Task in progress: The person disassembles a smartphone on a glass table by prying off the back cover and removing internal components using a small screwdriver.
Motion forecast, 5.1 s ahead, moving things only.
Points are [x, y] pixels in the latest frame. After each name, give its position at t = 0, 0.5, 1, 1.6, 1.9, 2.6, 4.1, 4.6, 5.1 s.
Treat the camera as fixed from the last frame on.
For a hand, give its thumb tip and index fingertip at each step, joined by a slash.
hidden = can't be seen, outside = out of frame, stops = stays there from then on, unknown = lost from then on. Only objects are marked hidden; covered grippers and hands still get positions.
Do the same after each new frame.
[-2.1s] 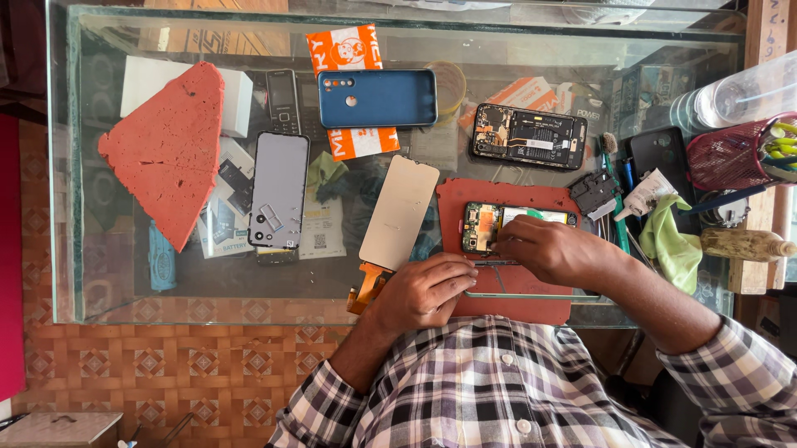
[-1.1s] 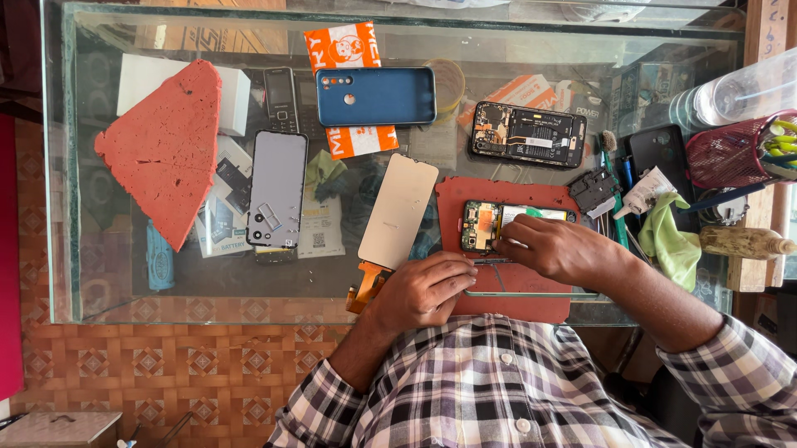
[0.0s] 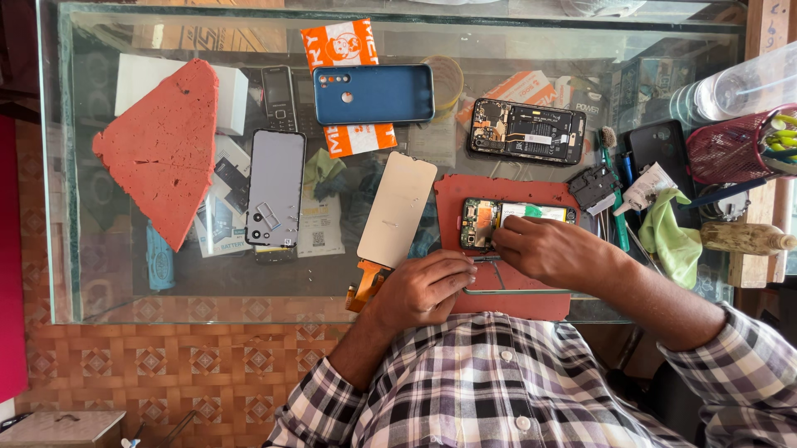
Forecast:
opened smartphone with white battery: [513, 221] [518, 230] [518, 230] [518, 230] [514, 230] [514, 232] [524, 235] stops
thin phone mid-frame: [521, 276] [528, 280] [527, 281] [523, 278] [519, 282] [516, 283] [525, 235] stops
small grey motherboard cover: [592, 185] [591, 185] [591, 184] [535, 209] [486, 231] [479, 230] [492, 229] stops
left hand: [458, 282]/[470, 279] [464, 284]/[475, 278] [467, 283]/[479, 274] [462, 288]/[476, 274] [461, 289]/[475, 278] [458, 287]/[473, 278] [488, 281]/[474, 199] [483, 266]/[478, 192] [480, 268]/[480, 191]
right hand: [518, 261]/[507, 249] [570, 206]/[561, 195] [580, 209]/[614, 168] [542, 224]/[541, 214] [493, 264]/[489, 234] [482, 258]/[474, 226] [554, 272]/[571, 206] stops

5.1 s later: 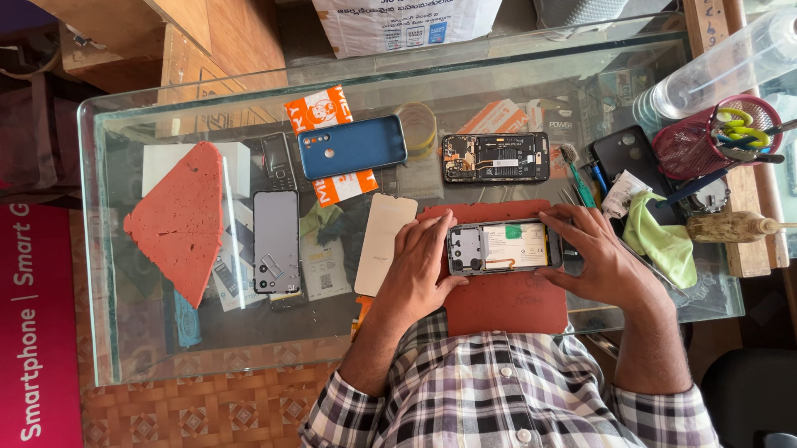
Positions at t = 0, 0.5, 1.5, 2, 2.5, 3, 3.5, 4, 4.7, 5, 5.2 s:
left hand: [466, 283]/[449, 212] [464, 277]/[449, 216] [460, 274]/[462, 223] [462, 273]/[462, 220] [488, 274]/[462, 221] [478, 276]/[457, 220] [467, 280]/[456, 220] [473, 258]/[460, 230] [467, 262]/[468, 245] stops
right hand: [542, 276]/[542, 212] [544, 277]/[540, 216] [559, 270]/[555, 214] [551, 274]/[556, 209] [511, 270]/[554, 210] [549, 268]/[546, 209] [549, 269]/[543, 207] [536, 250]/[525, 230] [529, 257]/[529, 241] [559, 250]/[558, 229] [562, 248]/[563, 234]

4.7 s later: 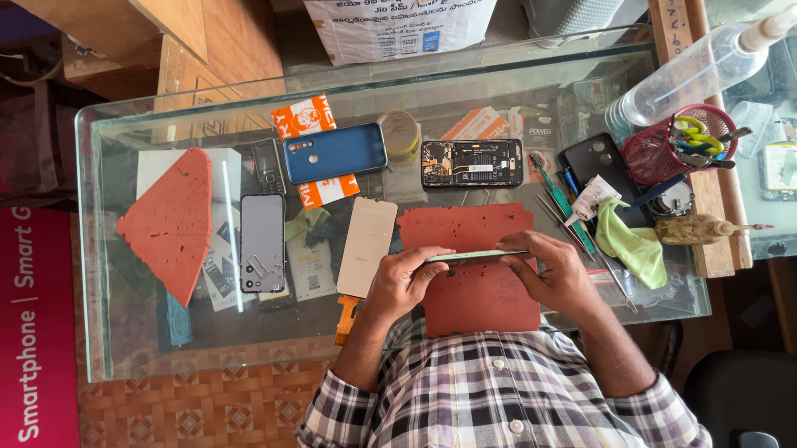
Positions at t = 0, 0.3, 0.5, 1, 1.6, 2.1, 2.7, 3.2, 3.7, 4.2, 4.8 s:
opened smartphone with white battery: [476, 256] [483, 253] [484, 254] [462, 265] [496, 282] [494, 281] [494, 287] [494, 271] [497, 267] [480, 269] [459, 273]
left hand: [446, 267]/[447, 251] [446, 265]/[447, 249] [447, 265]/[446, 248] [432, 270]/[419, 242] [480, 298]/[484, 273] [476, 291]/[478, 280] [489, 298]/[490, 274] [465, 285]/[475, 267] [482, 277]/[485, 261] [461, 285]/[465, 270] [461, 305]/[448, 264]
right hand: [506, 263]/[506, 247] [536, 256]/[535, 236] [541, 254]/[542, 241] [507, 280]/[505, 263] [521, 285]/[522, 272] [516, 281]/[519, 273] [508, 293]/[513, 284] [511, 281]/[506, 261] [511, 269]/[513, 258] [500, 282]/[501, 251] [491, 273]/[487, 260]

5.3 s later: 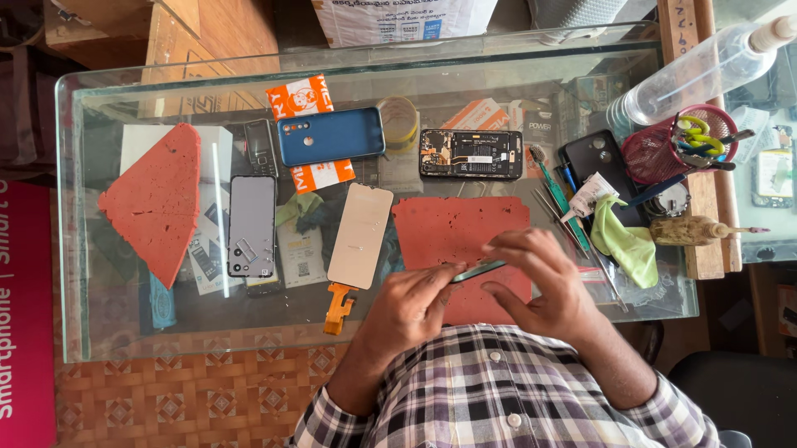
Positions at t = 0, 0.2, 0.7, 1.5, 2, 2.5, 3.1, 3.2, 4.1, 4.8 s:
opened smartphone with white battery: [477, 270] [476, 277] [477, 275] [480, 274] [484, 282] [484, 272] [477, 249] [479, 248] [476, 237] [476, 237]
small blue screwdriver: [570, 178] [570, 178] [570, 178] [570, 178] [570, 178] [570, 178] [570, 178] [570, 178] [570, 178] [576, 162]
left hand: [450, 285]/[460, 267] [469, 288]/[470, 261] [468, 294]/[469, 271] [473, 290]/[475, 269] [472, 291]/[478, 277] [462, 285]/[468, 253] [476, 285]/[482, 249] [472, 282]/[482, 248] [434, 254]/[430, 235] [363, 247]/[358, 246]
right hand: [488, 284]/[491, 251] [488, 281]/[487, 266] [509, 289]/[506, 264] [509, 286]/[503, 266] [496, 286]/[496, 278] [520, 273]/[524, 263] [509, 274]/[505, 260] [509, 280]/[506, 265] [573, 194]/[576, 191] [579, 180]/[587, 168]

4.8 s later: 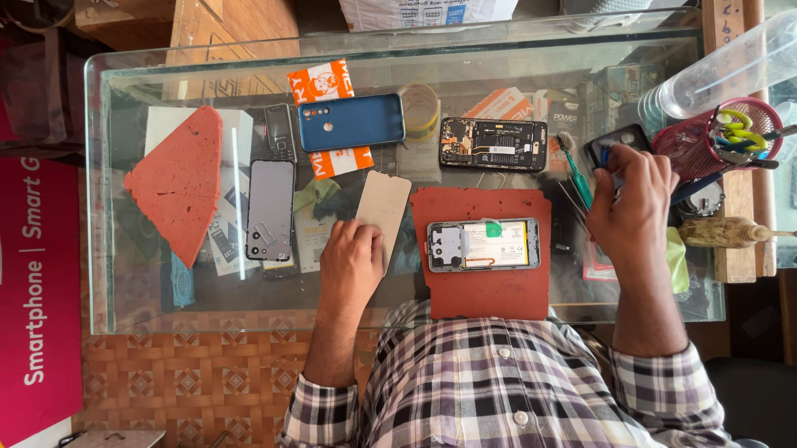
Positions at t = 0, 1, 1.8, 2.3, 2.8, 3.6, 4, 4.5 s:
small blue screwdriver: [605, 157] [529, 261] [537, 268] [537, 257] stops
left hand: [379, 238]/[374, 237] [436, 253]/[432, 248] [435, 245]/[436, 234] [445, 251]/[446, 241] [446, 250]/[444, 252] [446, 247]/[441, 242] [449, 246]/[446, 248] [454, 251]/[452, 240]
right hand: [606, 175]/[615, 163] [533, 273]/[530, 254] [531, 279]/[547, 259] [536, 274]/[554, 252] stops

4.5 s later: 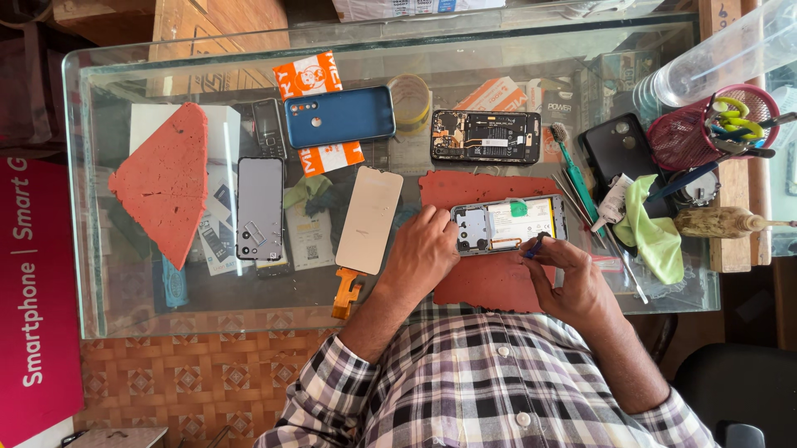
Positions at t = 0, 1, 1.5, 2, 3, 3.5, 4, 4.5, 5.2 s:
small blue screwdriver: [534, 248] [534, 245] [537, 251] [545, 252] [527, 274] [497, 244] [494, 244] [492, 246] [490, 250]
left hand: [448, 244]/[446, 233] [432, 243]/[431, 238] [428, 252]/[421, 249] [444, 253]/[434, 252] [484, 273]/[463, 255] [470, 254]/[466, 229] [462, 260]/[468, 238] [467, 262]/[470, 237] [477, 253]/[459, 219]
right hand: [531, 262]/[551, 241] [529, 262]/[553, 241] [531, 263]/[558, 243] [535, 265]/[572, 243] [512, 281]/[560, 272] [500, 252]/[517, 242] [500, 254]/[514, 238] [493, 252]/[513, 242] [477, 254]/[503, 245]

